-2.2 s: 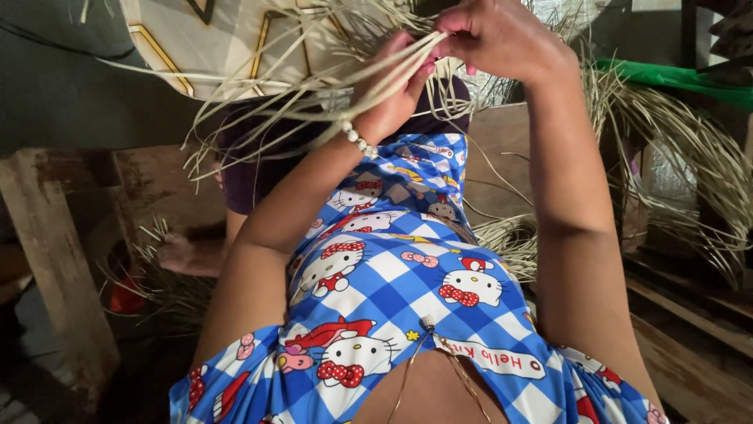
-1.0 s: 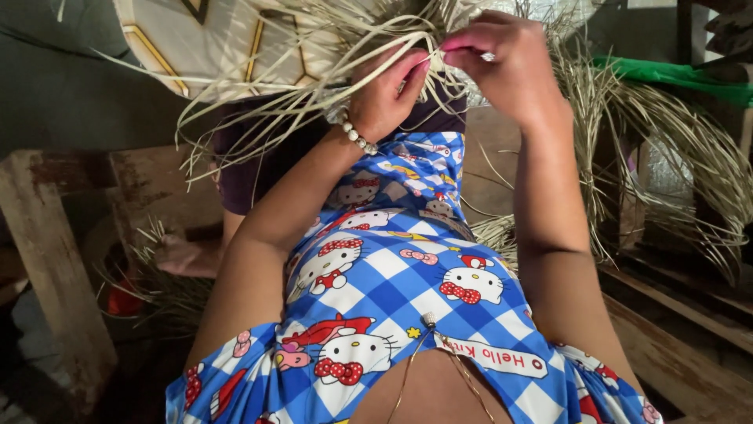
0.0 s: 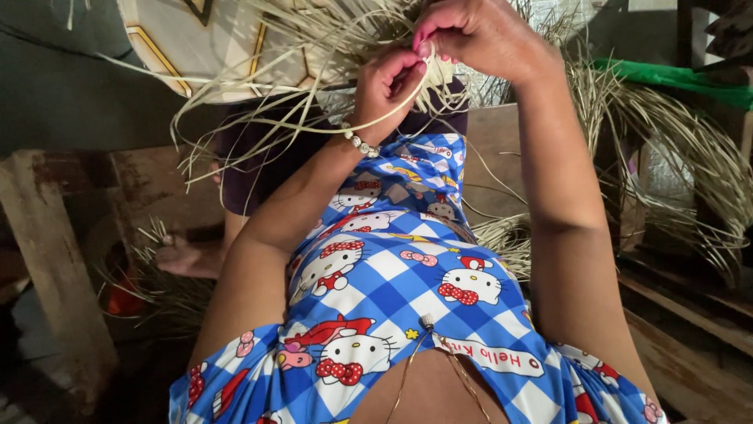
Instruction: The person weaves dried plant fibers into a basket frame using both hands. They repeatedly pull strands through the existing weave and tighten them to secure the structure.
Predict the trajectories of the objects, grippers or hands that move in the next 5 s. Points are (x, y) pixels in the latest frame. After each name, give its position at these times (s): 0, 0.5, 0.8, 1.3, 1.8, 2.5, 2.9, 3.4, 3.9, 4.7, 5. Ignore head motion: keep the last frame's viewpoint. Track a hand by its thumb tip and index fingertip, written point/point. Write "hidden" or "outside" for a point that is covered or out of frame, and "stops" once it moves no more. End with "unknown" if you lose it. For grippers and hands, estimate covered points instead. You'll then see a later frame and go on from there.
partly woven straw basket: (426, 59) (426, 64) (427, 68) (421, 63) (427, 62) (429, 62) (434, 59) (429, 60) (435, 59) (439, 50) (432, 48)
left hand: (425, 67)/(425, 70) (424, 70)/(426, 68) (423, 77)/(421, 86) (419, 73)/(425, 72) (431, 76)/(434, 71) (432, 79)/(434, 71) (434, 79)/(437, 72) (416, 74)/(434, 69) (418, 65)/(430, 63) (431, 61)/(436, 56) (430, 61)/(431, 44)
right hand: (425, 44)/(418, 50) (411, 51)/(413, 59) (408, 59)/(410, 59) (428, 97)/(429, 101) (446, 84)/(451, 77) (453, 83)/(453, 83) (440, 89)/(450, 88) (455, 82)/(451, 81) (459, 79)/(451, 77) (434, 79)/(443, 73) (439, 73)/(431, 70)

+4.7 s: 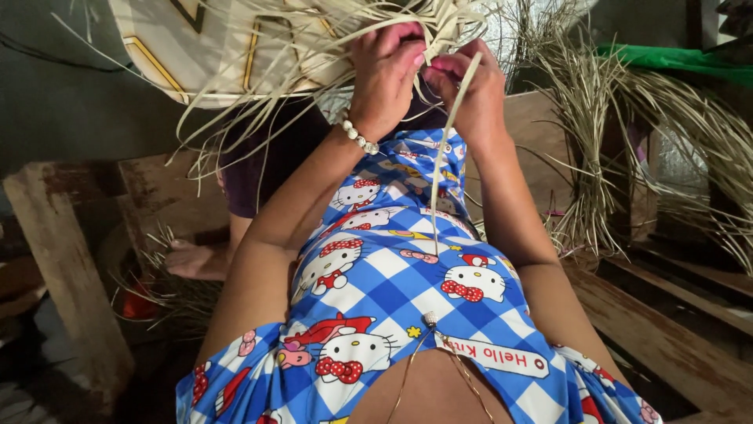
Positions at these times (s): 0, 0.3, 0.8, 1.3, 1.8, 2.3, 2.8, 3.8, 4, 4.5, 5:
partly woven straw basket: (428, 41) (420, 40) (409, 49) (415, 43) (414, 42) (415, 40) (407, 42) (402, 36) (404, 44) stops
left hand: (420, 53)/(426, 48) (420, 53)/(420, 36) (425, 51)/(412, 50) (432, 58)/(418, 58) (425, 57)/(417, 44) (423, 54)/(424, 38) (400, 38)/(402, 26) (406, 35)/(398, 45) (409, 44)/(409, 21) (425, 58)/(416, 34) (428, 61)/(424, 47)
right hand: (425, 72)/(433, 65) (428, 65)/(419, 62) (397, 11)/(397, 18) (421, 25)/(416, 25) (449, 50)/(443, 41) (422, 72)/(426, 72) (431, 61)/(427, 50) (421, 19)/(422, 5) unknown

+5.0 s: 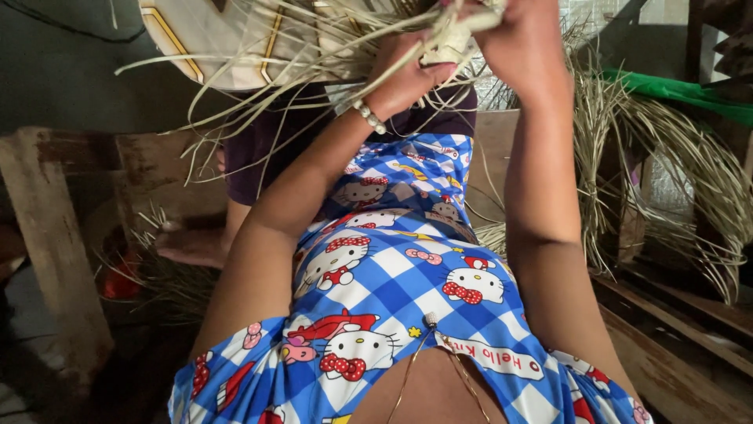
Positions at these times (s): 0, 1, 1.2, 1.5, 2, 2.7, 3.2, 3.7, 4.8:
partly woven straw basket: (438, 42) (445, 56) (443, 54) (451, 59) (453, 54) (461, 40) (461, 36) (463, 38) (458, 46)
left hand: (456, 66)/(453, 52) (444, 55)/(445, 55) (448, 53)/(452, 46) (466, 62)/(469, 52) (468, 63)/(455, 69) (466, 36)/(459, 51) (465, 25)/(450, 46) (479, 24)/(463, 49) outside

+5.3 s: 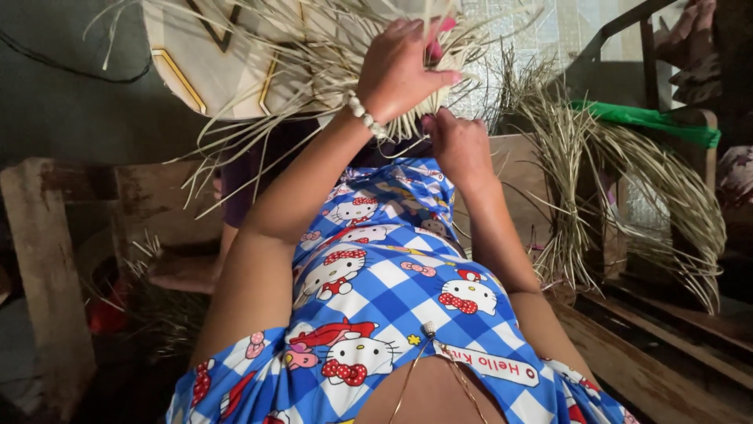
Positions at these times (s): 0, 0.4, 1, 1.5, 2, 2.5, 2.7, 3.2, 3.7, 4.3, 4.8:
partly woven straw basket: (426, 80) (426, 81) (424, 65) (416, 68) (404, 71) (413, 71) (417, 72) (416, 99) (410, 103) (406, 105) (417, 98)
right hand: (426, 118)/(438, 132) (427, 118)/(441, 139) (419, 114)/(434, 131) (412, 116)/(425, 121) (398, 153)/(396, 135) (593, 110)/(582, 101) (534, 148)/(552, 112) (447, 76)/(442, 74) (425, 93)/(414, 88) (423, 91)/(417, 87) (418, 108)/(438, 106)

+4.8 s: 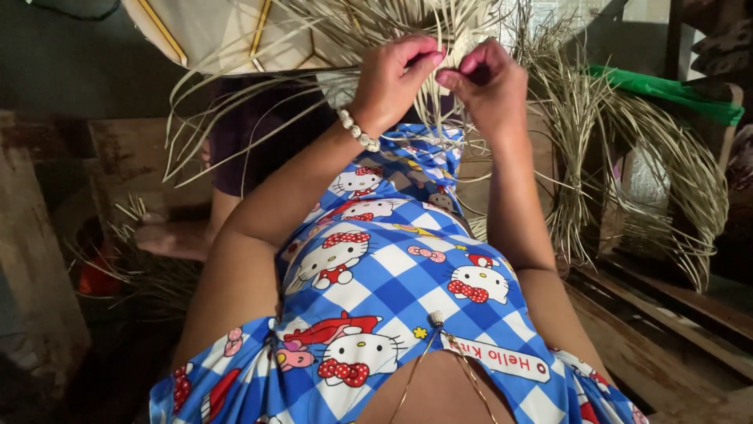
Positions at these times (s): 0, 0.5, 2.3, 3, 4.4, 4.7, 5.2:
partly woven straw basket: (440, 61) (433, 50) (443, 62) (442, 55) (435, 55) (443, 50) (434, 35)
left hand: (441, 57)/(441, 50) (433, 61)/(441, 53) (453, 73)/(439, 79) (452, 65)/(445, 66) (445, 61)/(442, 59) (455, 64)/(448, 53) (441, 38)/(434, 16)
right hand: (441, 74)/(464, 73) (445, 60)/(443, 69) outside outside unknown

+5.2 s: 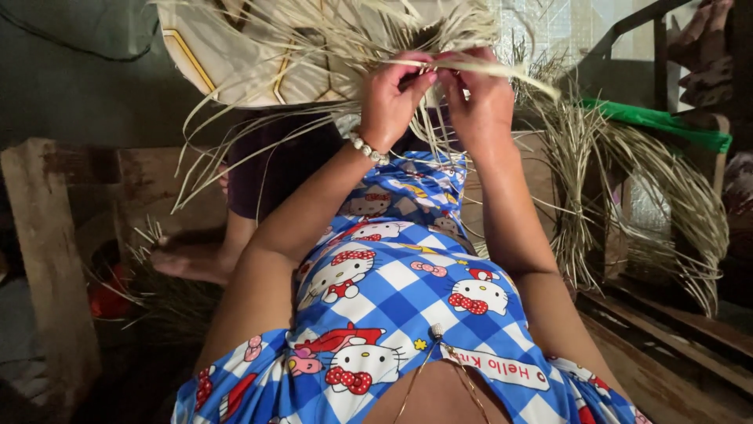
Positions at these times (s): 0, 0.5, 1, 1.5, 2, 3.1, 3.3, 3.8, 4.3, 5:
partly woven straw basket: (431, 71) (438, 72) (438, 76) (429, 83) (433, 81) (425, 98) (425, 90) (435, 76) (428, 93) (438, 96)
left hand: (437, 73)/(431, 56) (442, 81)/outside (439, 49)/(435, 36) (377, 106)/(366, 107) (438, 81)/(423, 82) (268, 17)/(262, 16) (394, 32)/(398, 34) (450, 50)/(449, 49) outside/(353, 2) (435, 99)/(427, 100)
right hand: (444, 72)/(443, 59) (451, 60)/(447, 69) (394, 68)/(383, 71) (456, 64)/(446, 58) (451, 74)/(442, 77) (459, 81)/(455, 85) (445, 74)/(449, 82) (458, 73)/(452, 74) (442, 83)/(443, 81) (462, 73)/(443, 45)

